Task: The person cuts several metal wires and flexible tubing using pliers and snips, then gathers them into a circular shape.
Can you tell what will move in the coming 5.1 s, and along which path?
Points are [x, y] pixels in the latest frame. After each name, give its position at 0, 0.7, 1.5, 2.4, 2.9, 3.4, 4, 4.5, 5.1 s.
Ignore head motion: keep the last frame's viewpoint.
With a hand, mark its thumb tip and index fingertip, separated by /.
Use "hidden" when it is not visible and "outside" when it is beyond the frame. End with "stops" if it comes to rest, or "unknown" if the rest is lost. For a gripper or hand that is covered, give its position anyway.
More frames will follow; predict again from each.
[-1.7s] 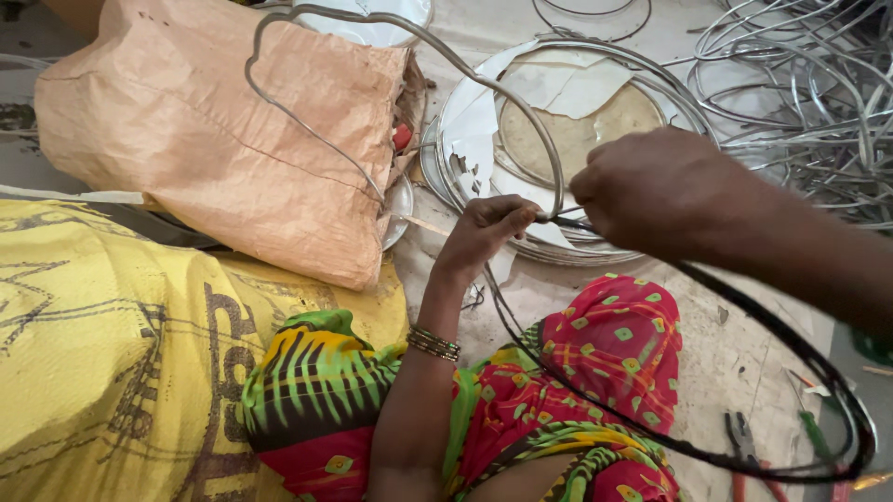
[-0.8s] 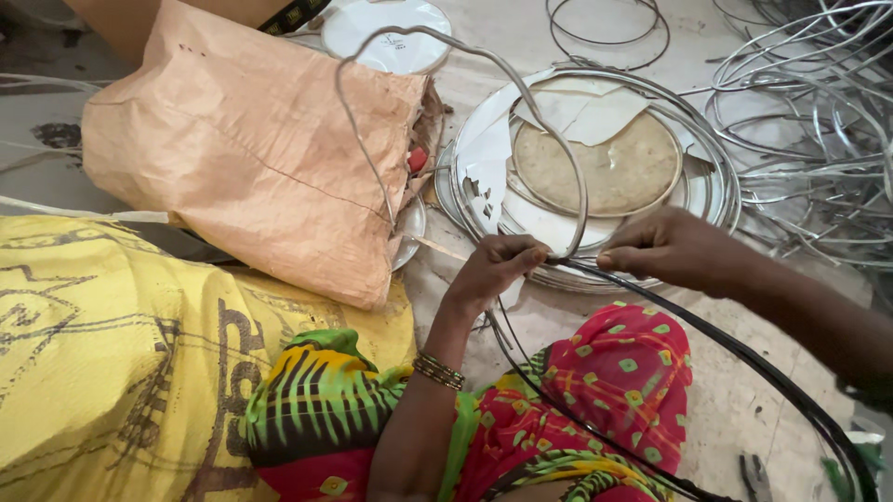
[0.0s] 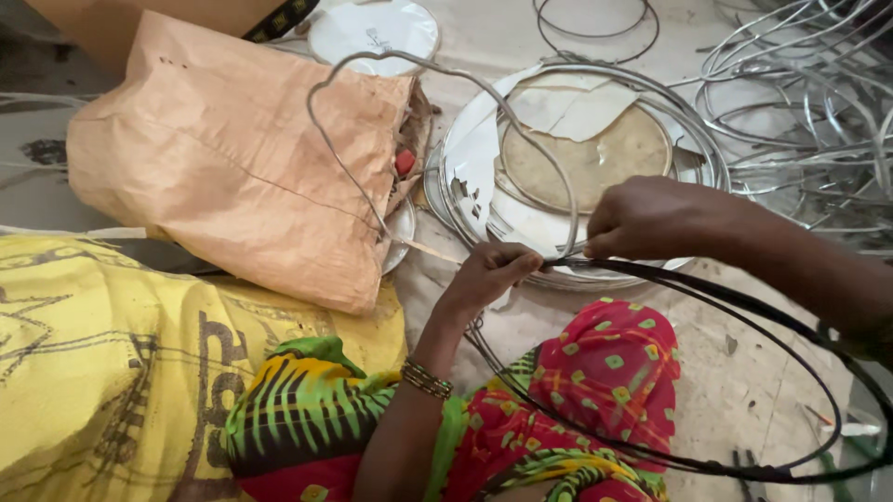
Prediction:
black wire hoop: [684, 365] [658, 309] [702, 344] [623, 347] [643, 339] [699, 298] [485, 335] [454, 297] [492, 228]
bent silver metal strip: [426, 64] [392, 113] [428, 76] [489, 56] [396, 4] outside [665, 196] [676, 171] [711, 194]
left hand: [531, 259]/[536, 269] [522, 229]/[532, 238] [531, 240]/[539, 245] [516, 262]/[521, 276] [490, 246]/[490, 246] [491, 186]/[474, 143] [506, 203]/[473, 167] [477, 177]/[462, 184] [542, 172]/[525, 176]
right hand: [591, 255]/[604, 256] [554, 258]/[564, 260] [580, 245]/[582, 244] [556, 273]/[561, 297] [716, 291]/[696, 275] [688, 130]/[702, 177] [440, 242]/[464, 225] [500, 280]/[488, 271] [768, 375]/[769, 370]

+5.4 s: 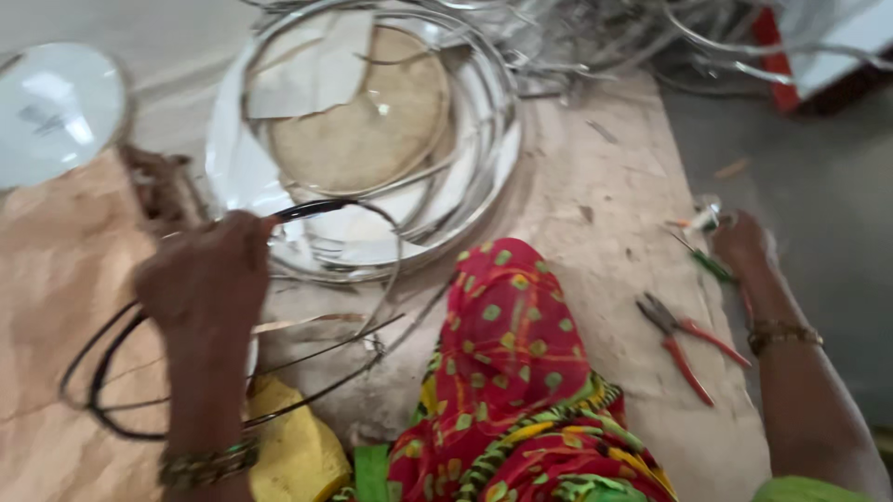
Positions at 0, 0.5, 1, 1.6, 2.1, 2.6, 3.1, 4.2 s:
black wire hoop: [258, 318] [270, 334] [257, 334] [24, 358] [37, 340] [85, 284] [150, 329] [119, 349]
bent silver metal strip: [433, 167] [435, 167] [427, 149] [560, 353] [569, 323] [560, 301] [534, 308] [509, 318]
left hand: [269, 220]/[248, 240] [282, 224]/[255, 245] [261, 237]/[235, 240] [105, 343]/[44, 313] [98, 335]/[120, 305] [102, 300]/[137, 274] [42, 412]/[81, 380] [127, 375]/[185, 357]
right hand: [716, 233]/[719, 223] [593, 207]/[597, 179] [358, 208]/[375, 226] [324, 324]/[318, 346] [278, 341]/[293, 361] [269, 340]/[274, 361] [315, 435]/[331, 442] [275, 352]/[284, 379]

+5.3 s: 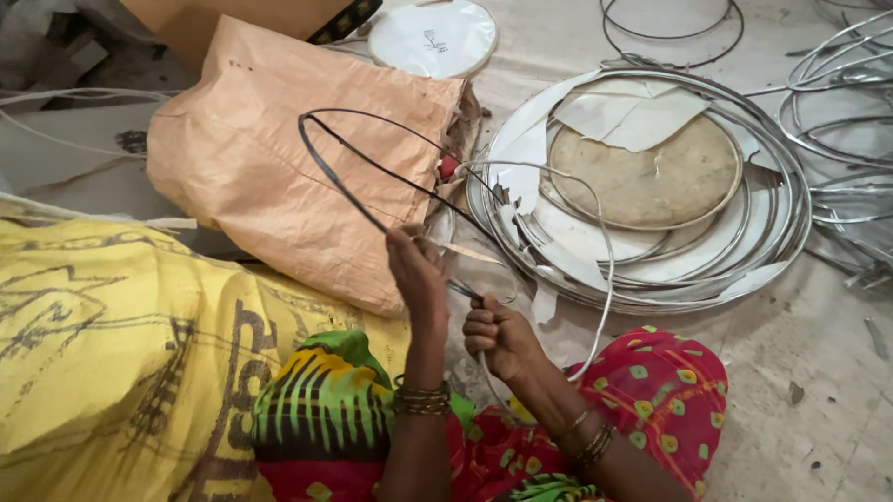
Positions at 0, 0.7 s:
bent silver metal strip: [607, 293] [556, 267]
left hand: [392, 233]/[423, 234] [373, 196]/[398, 206]
right hand: [490, 293]/[485, 304] [476, 279]/[473, 298]

